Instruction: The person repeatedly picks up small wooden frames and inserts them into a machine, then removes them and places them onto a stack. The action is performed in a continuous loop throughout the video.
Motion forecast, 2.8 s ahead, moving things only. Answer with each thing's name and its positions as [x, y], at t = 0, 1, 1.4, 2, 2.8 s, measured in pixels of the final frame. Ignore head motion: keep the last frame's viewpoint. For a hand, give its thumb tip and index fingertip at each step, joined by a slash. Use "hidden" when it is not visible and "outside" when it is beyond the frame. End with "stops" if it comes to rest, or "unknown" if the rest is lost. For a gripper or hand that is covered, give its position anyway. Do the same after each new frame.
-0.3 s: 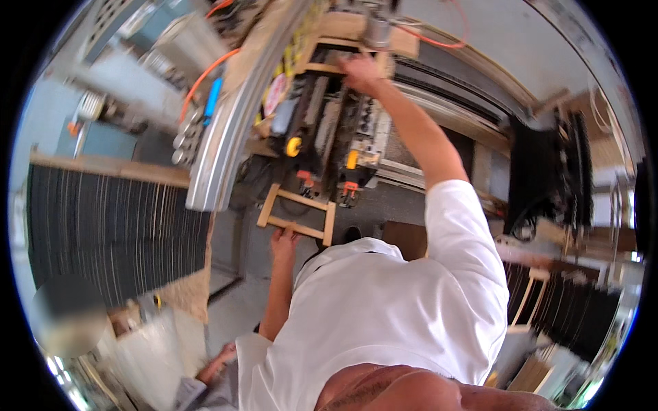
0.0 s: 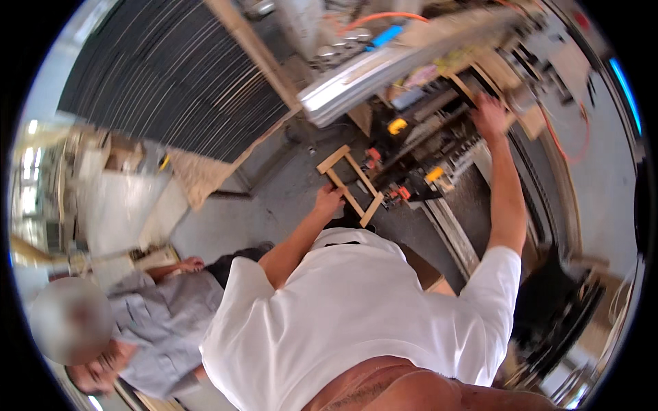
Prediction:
small rectangular wooden frame: [350, 186] [257, 202] [208, 182] [210, 161] [209, 165]
left hand: [343, 187]/[344, 185] [250, 209]/[251, 205] [199, 187]/[198, 184] [203, 165]/[203, 165] [258, 190]/[260, 190]
right hand: [476, 111]/[482, 97] [482, 110]/[489, 100] [458, 107]/[472, 107] [366, 237]/[369, 233] [325, 226]/[328, 227]

